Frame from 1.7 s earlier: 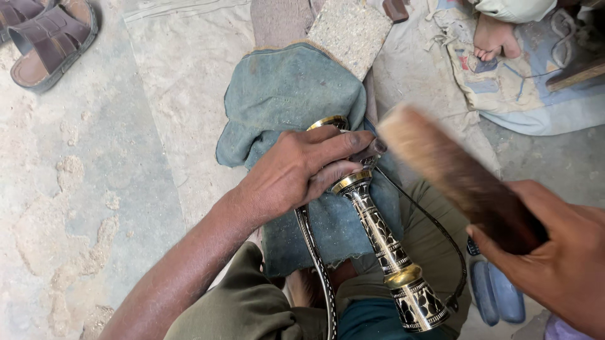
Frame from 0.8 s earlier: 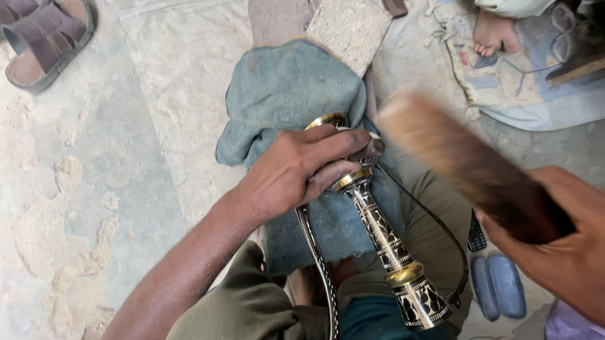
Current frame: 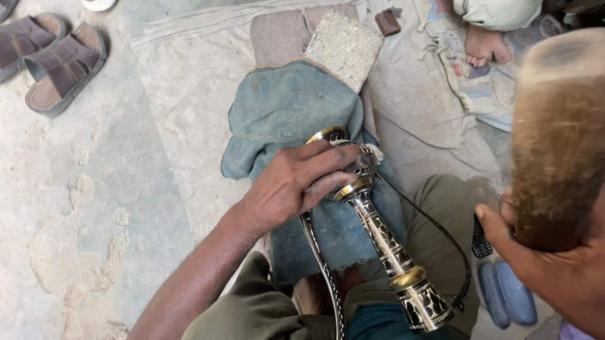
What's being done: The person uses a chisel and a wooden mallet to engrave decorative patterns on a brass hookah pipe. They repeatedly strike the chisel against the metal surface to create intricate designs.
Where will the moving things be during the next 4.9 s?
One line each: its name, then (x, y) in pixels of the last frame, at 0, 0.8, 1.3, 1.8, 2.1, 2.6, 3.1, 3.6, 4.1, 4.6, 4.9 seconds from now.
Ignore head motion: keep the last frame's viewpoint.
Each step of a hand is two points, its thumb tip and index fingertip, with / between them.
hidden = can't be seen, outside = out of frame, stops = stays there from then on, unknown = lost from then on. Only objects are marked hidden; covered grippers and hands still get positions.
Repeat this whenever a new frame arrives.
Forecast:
wooden mallet stick: (560, 142) (567, 222) (524, 164) (441, 197) (455, 197) (498, 199) (509, 151) (447, 176) (434, 190) (497, 199) (437, 172)
small steel chisel: (360, 162) (362, 162) (362, 163) (350, 169) (355, 170) (354, 176) (320, 160) (335, 179) (325, 180) (331, 184) (325, 145)
left hand: (351, 183)/(357, 152) (350, 183)/(358, 154) (350, 184)/(362, 154) (347, 182)/(358, 153) (346, 185)/(361, 155) (342, 188)/(360, 160) (330, 183)/(319, 166) (331, 190)/(336, 171) (330, 190)/(332, 171) (328, 193)/(328, 179) (334, 169)/(331, 148)
right hand: (480, 227)/(497, 198) (493, 234)/(506, 218) (482, 240)/(486, 213) (474, 235)/(484, 212) (480, 242)/(488, 215) (481, 243)/(494, 211) (451, 229)/(467, 202) (483, 218)/(490, 194) (487, 221)/(493, 192) (492, 206)/(494, 194) (479, 216)/(485, 184)

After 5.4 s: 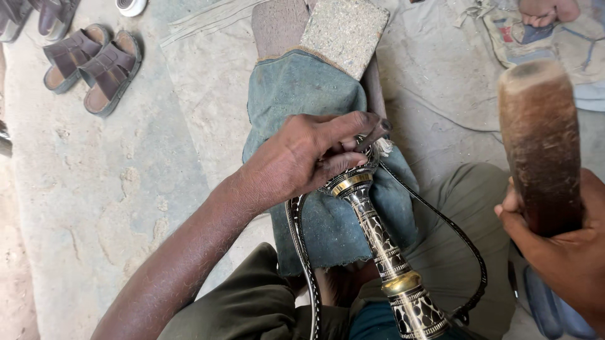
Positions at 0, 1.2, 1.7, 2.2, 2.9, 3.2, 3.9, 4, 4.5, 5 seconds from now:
wooden mallet stick: (542, 149) (517, 91) (476, 155) (562, 135) (559, 117) (556, 118) (482, 147) (530, 129) (494, 147) (571, 135)
right hand: (507, 213)/(521, 201) (484, 168)/(480, 133) (502, 184)/(510, 169) (513, 199)/(523, 188) (513, 193)/(515, 179) (499, 183)/(505, 156) (508, 188)/(515, 159) (505, 187)/(509, 159) (512, 187)/(515, 171) (517, 192)/(527, 167)

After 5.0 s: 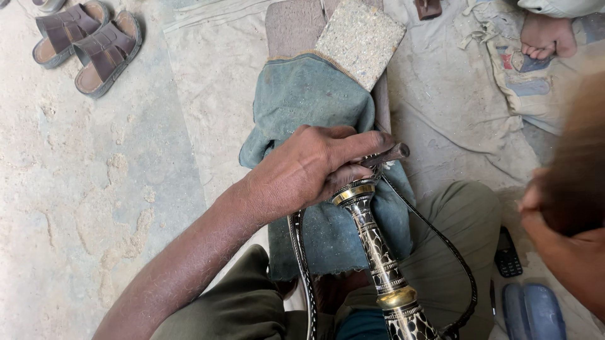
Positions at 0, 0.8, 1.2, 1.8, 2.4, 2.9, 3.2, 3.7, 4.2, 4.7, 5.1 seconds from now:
wooden mallet stick: (577, 161) (566, 152) (579, 159) (508, 177) (563, 136) outside outside (506, 168) (453, 161) (478, 227) (540, 200)
small steel chisel: (387, 156) (372, 139) (365, 153) (348, 158) (356, 158) (362, 156) (363, 157) (357, 166) (201, 169) (234, 154) (398, 132)
left hand: (375, 180)/(389, 144) (365, 166)/(366, 135) (357, 178)/(359, 157) (357, 184)/(356, 160) (357, 180)/(358, 152) (360, 180)/(364, 149) (361, 183)/(364, 152) (359, 183)/(357, 161) (218, 182)/(208, 182) (255, 181)/(246, 182) (387, 159)/(403, 126)
right hand: (518, 212)/(530, 188) (495, 204)/(511, 175) (506, 220)/(517, 189) (526, 239)/(542, 168) (544, 239)/(530, 163) (545, 245)/(556, 215) (554, 235)/(561, 218) (541, 237)/(533, 194) (481, 210)/(492, 156) (458, 243)/(465, 223) (483, 241)/(503, 202)

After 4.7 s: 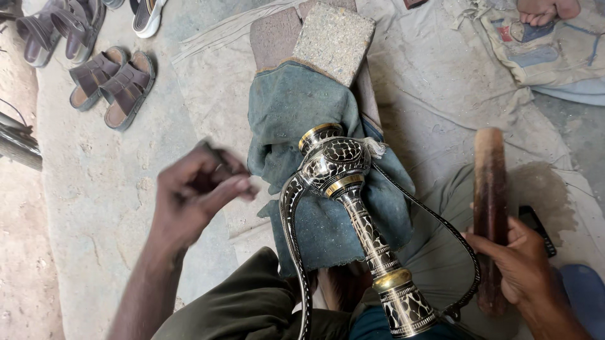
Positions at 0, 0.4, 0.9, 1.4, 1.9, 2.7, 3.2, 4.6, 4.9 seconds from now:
wooden mallet stick: (490, 217) (542, 181) (508, 152) (465, 152) (453, 154) (487, 116) (455, 146) (472, 133) (500, 116)
small steel chisel: (223, 164) (372, 128) (386, 148) (376, 143) (369, 142) (365, 139) (362, 139) (357, 140) (356, 140)
left hand: (245, 188)/(237, 189) (365, 155)/(376, 122) (377, 169)/(398, 139) (367, 165)/(378, 132) (364, 161)/(373, 131) (361, 159)/(372, 127) (358, 158)/(368, 129) (352, 161)/(359, 129) (352, 162)/(359, 130)
right hand: (470, 235)/(476, 214) (486, 229)/(504, 187) (482, 212)/(488, 196) (491, 193)/(491, 163) (498, 190)/(497, 166) (501, 180)/(497, 155) (498, 184)/(494, 158) (511, 188)/(511, 158) (513, 180)/(518, 154)

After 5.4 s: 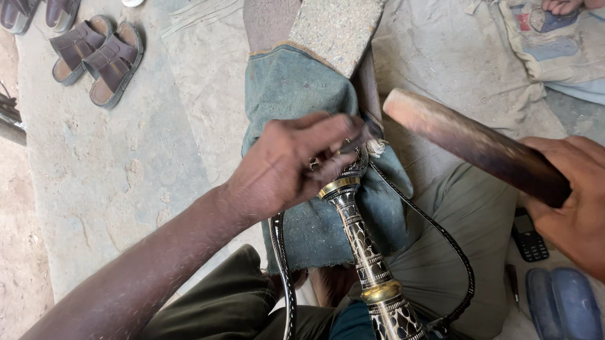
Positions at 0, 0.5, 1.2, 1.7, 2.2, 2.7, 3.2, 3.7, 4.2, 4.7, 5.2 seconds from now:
engraved black and brass hookah vessel: (349, 212) (349, 212) (349, 212) (349, 212) (349, 212) (349, 212) (349, 212) (349, 212) (349, 212) (346, 211) (328, 224)
wooden mallet stick: (477, 146) (560, 131) (526, 224) (542, 213) (528, 148) (450, 120) (456, 127) (498, 144) (428, 260) stops
small steel chisel: (357, 140) (370, 135) (265, 82) (307, 134) (325, 131) (328, 142) (326, 136) (183, 101) (245, 186) (261, 195) (264, 195)
left hand: (359, 152)/(369, 124) (362, 157)/(371, 126) (277, 115)/(269, 102) (318, 161)/(303, 155) (341, 153)/(315, 142) (338, 152)/(321, 134) (339, 152)/(317, 147) (216, 108)/(202, 106) (260, 194)/(264, 209) (285, 216)/(284, 214) (273, 214)/(276, 215)
right hand: (518, 193)/(523, 147) (506, 216)/(512, 210) (498, 243)/(514, 217) (519, 249)/(547, 214) (587, 207)/outside (567, 171)/(577, 103) (545, 171)/(547, 99) (518, 205)/(545, 146) (535, 255)/(514, 237) (504, 257)/(481, 234) (473, 317)/(450, 249)

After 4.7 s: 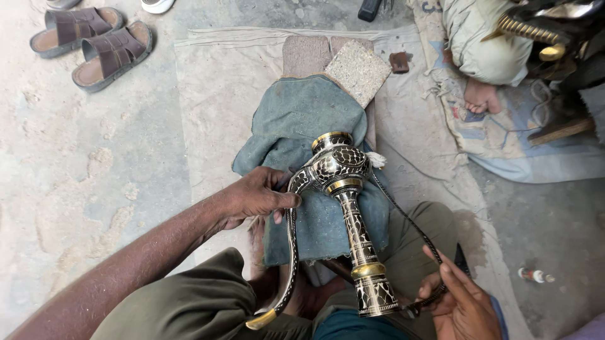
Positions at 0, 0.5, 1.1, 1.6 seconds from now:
engraved black and brass hookah vessel: (350, 208) (335, 214) (317, 197) (307, 195)
small steel chisel: (283, 181) (277, 186) (277, 191) (215, 219)
left hand: (301, 202)/(296, 203) (282, 204)/(280, 207) (281, 200)/(274, 196) (212, 226)/(228, 216)
right hand: (447, 268)/(430, 254) (433, 298)/(416, 253) (363, 287)/(363, 236) (392, 263)/(390, 242)

